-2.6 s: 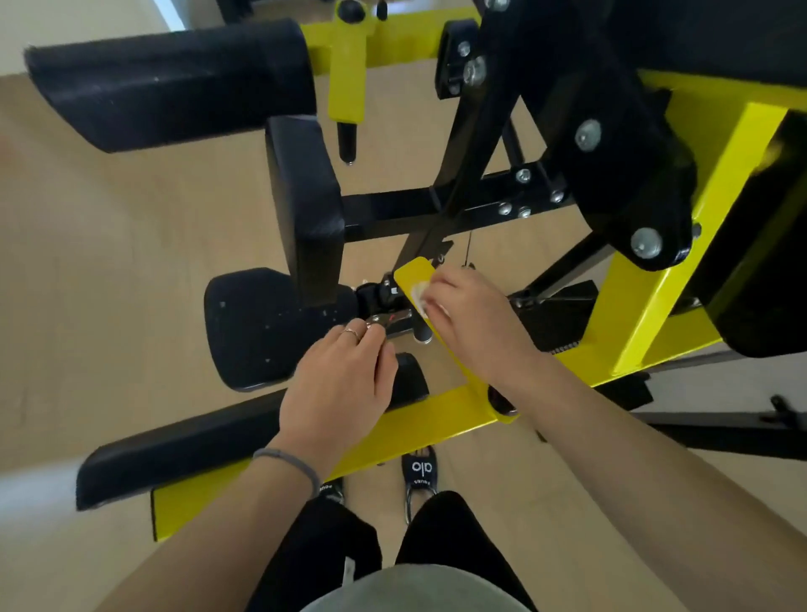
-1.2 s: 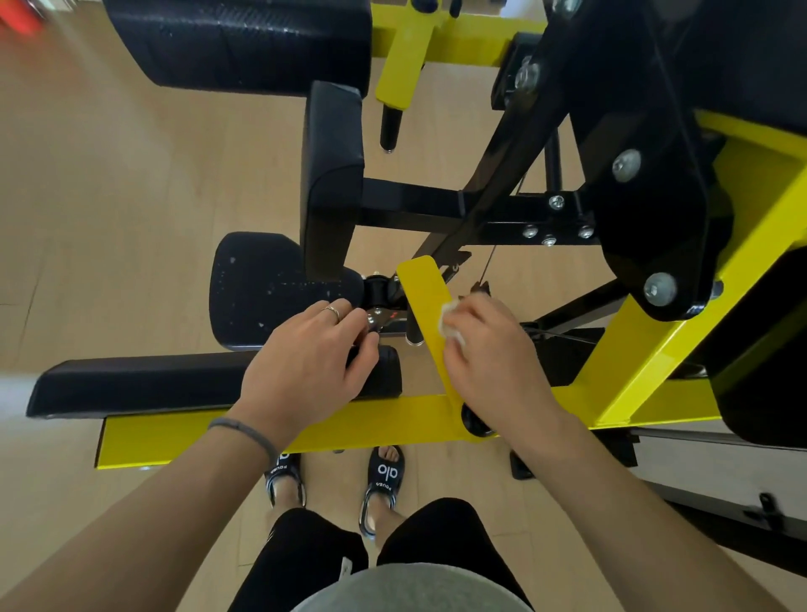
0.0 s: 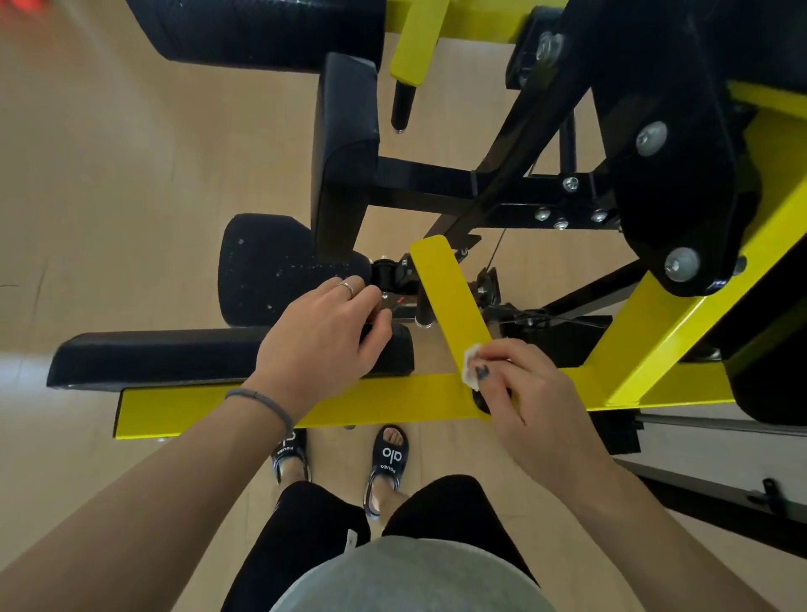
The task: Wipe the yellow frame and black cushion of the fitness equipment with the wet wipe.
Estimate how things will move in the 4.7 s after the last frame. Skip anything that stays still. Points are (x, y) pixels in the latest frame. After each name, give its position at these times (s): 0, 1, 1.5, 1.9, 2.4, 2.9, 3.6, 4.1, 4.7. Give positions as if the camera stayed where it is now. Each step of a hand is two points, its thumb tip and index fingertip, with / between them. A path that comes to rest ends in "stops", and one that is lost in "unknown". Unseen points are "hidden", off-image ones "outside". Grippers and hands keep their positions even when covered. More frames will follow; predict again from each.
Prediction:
white wet wipe: (472, 366) (514, 405) (545, 420) (553, 408) (401, 314) (23, 226) (182, 66) outside outside
left hand: (388, 309)/(375, 315) (444, 364)/(455, 335) (444, 372)/(454, 344) (443, 368)/(453, 340) (339, 301)/(348, 269) (37, 204)/(39, 212) (152, 13)/(163, 12) outside outside
right hand: (483, 365)/(470, 369) (515, 437)/(507, 406) (563, 440)/(552, 410) (566, 402)/(543, 402) (446, 297)/(410, 293) (31, 212)/(11, 206) (196, 58)/(195, 52) outside outside

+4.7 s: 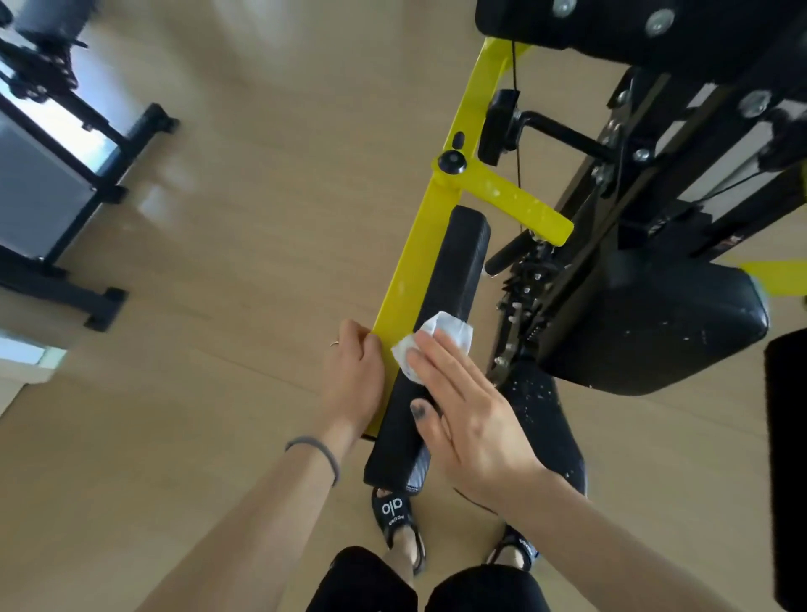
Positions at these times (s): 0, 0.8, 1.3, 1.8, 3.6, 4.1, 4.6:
white wet wipe: (432, 342) (467, 225) (491, 254) (491, 253) (452, 408) (431, 457) (433, 468)
left hand: (366, 337)/(373, 345) (376, 317)/(375, 317) (420, 326)/(425, 336) (421, 326)/(425, 333) (411, 325)/(422, 331) (403, 334)/(425, 340) (399, 344)/(414, 348)
right hand: (416, 392)/(416, 350) (467, 236)/(469, 221) (501, 243)/(460, 268) (500, 262)/(459, 269) (451, 435)/(444, 404) (410, 481)/(435, 449) (450, 482)/(423, 458)

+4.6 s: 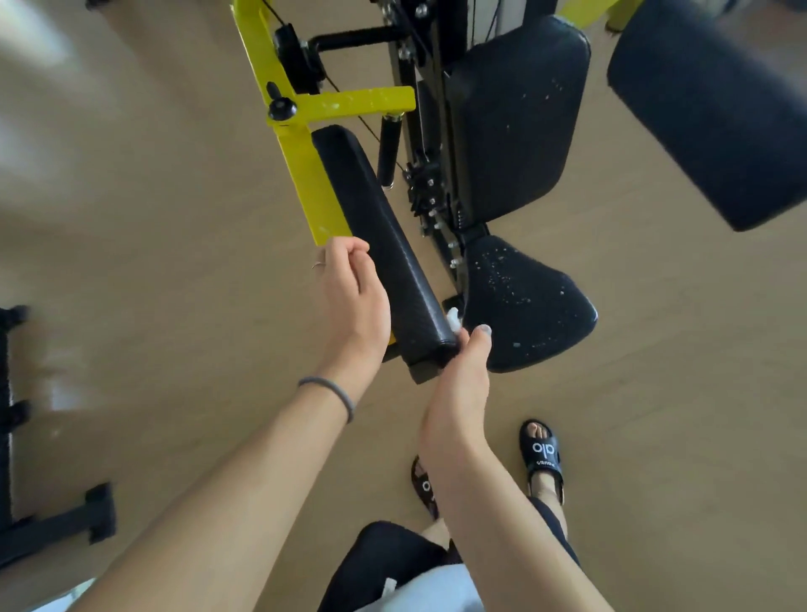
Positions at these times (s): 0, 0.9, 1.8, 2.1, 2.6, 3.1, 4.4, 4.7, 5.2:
white wet wipe: (454, 319) (373, 274) (396, 339) (378, 300) (351, 242) (343, 229) (346, 91) (369, 97) (410, 84)
left hand: (354, 255)/(368, 249) (303, 268)/(315, 279) (385, 341)/(384, 317) (343, 238)/(342, 226) (341, 232)/(345, 213) (334, 222)/(342, 206) (325, 94)/(329, 86) (345, 109)/(357, 103) (388, 109)/(392, 103)
right hand: (472, 314)/(442, 321) (347, 347)/(366, 306) (368, 262)/(373, 223) (364, 242)/(365, 217) (341, 186)/(342, 204) (314, 171)/(331, 187) (390, 57)/(382, 89) (402, 54)/(376, 77) (426, 60)/(404, 80)

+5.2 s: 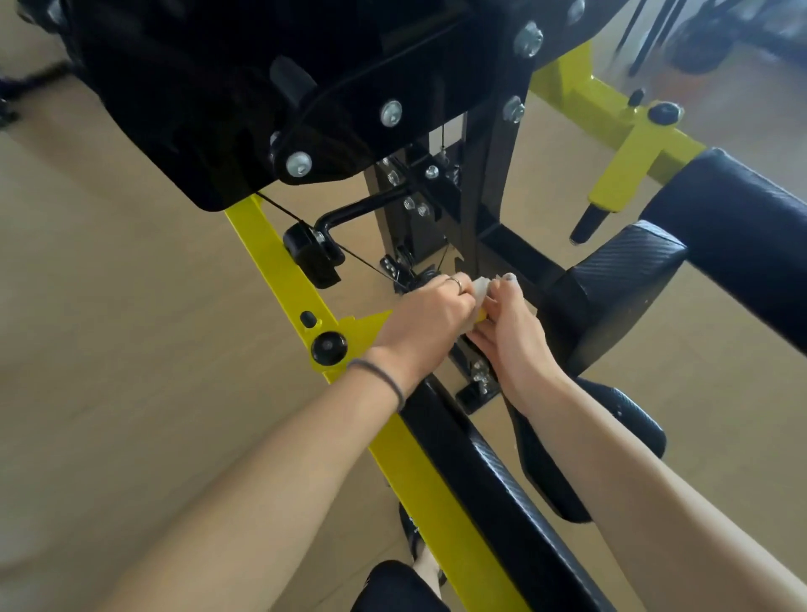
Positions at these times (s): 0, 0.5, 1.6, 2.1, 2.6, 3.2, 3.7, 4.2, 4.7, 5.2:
white wet wipe: (478, 294) (467, 312) (417, 335) (759, 494) (753, 504) (631, 319) (654, 283) (595, 322) (594, 324) (622, 297)
left hand: (455, 321)/(460, 317) (454, 314)/(458, 310) (408, 318)/(410, 320) (747, 450)/(748, 449) (683, 439)/(683, 439) (612, 344)/(615, 346) (663, 302)/(654, 304) (602, 338)/(609, 337) (598, 344)/(613, 343) (622, 318)/(640, 321)
right hand: (502, 278)/(469, 290) (494, 278)/(465, 293) (487, 293)/(485, 271) (793, 470)/(755, 462) (771, 489)/(758, 482) (659, 326)/(638, 325) (713, 282)/(679, 250) (698, 259)/(653, 229) (701, 240)/(657, 225) (697, 236)/(658, 224)

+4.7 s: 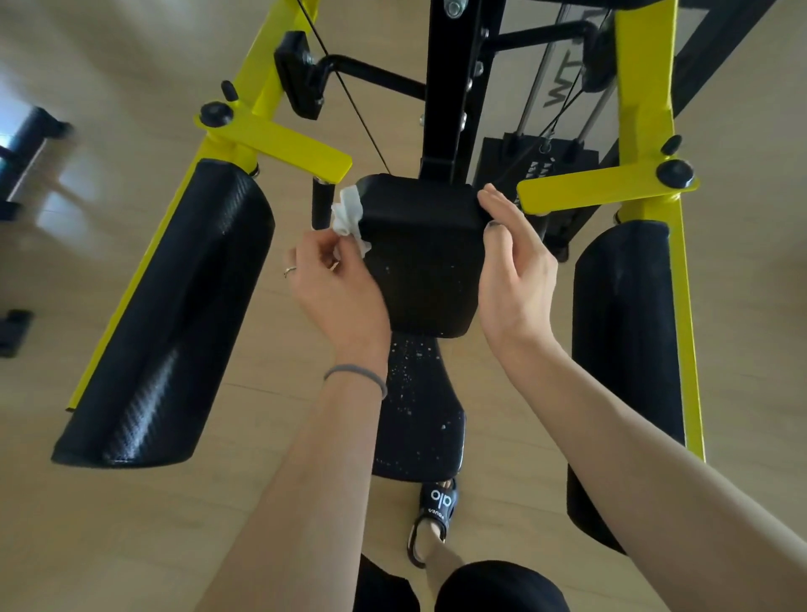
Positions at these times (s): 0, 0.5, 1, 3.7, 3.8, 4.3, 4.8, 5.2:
white wet wipe: (348, 216) (395, 222) (397, 277) hidden (461, 333) (359, 301) (372, 262) (345, 291)
left hand: (345, 239)/(349, 243) (386, 243)/(390, 252) (410, 286)/(407, 282) unknown
right hand: (495, 230)/(479, 193) (498, 227)/(481, 194) (489, 232)/(481, 197) (488, 238)/(482, 200) (487, 237)/(481, 200) (479, 234)/(479, 195) (486, 236)/(481, 199) (479, 238)/(482, 199)

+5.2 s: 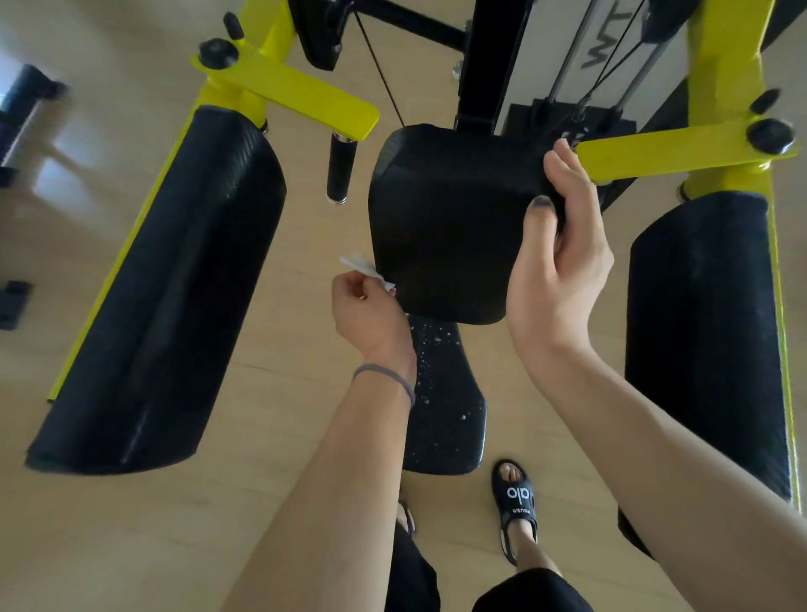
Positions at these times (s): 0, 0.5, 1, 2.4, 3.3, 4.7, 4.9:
white wet wipe: (367, 270) (376, 297) (429, 359) (453, 336) (428, 370) (406, 388) (411, 373)
left hand: (368, 289)/(373, 280) (372, 303)/(382, 304) (417, 351)/(425, 350) (449, 333)/(448, 335) (423, 364)/(429, 366) (403, 382)/(395, 391) (406, 366)/(401, 373)
right hand: (544, 209)/(549, 160) (498, 345)/(517, 309) (458, 367)/(460, 350) (469, 366)/(458, 355) (462, 364)/(451, 360) (460, 365)/(449, 365) (457, 364)/(448, 373)

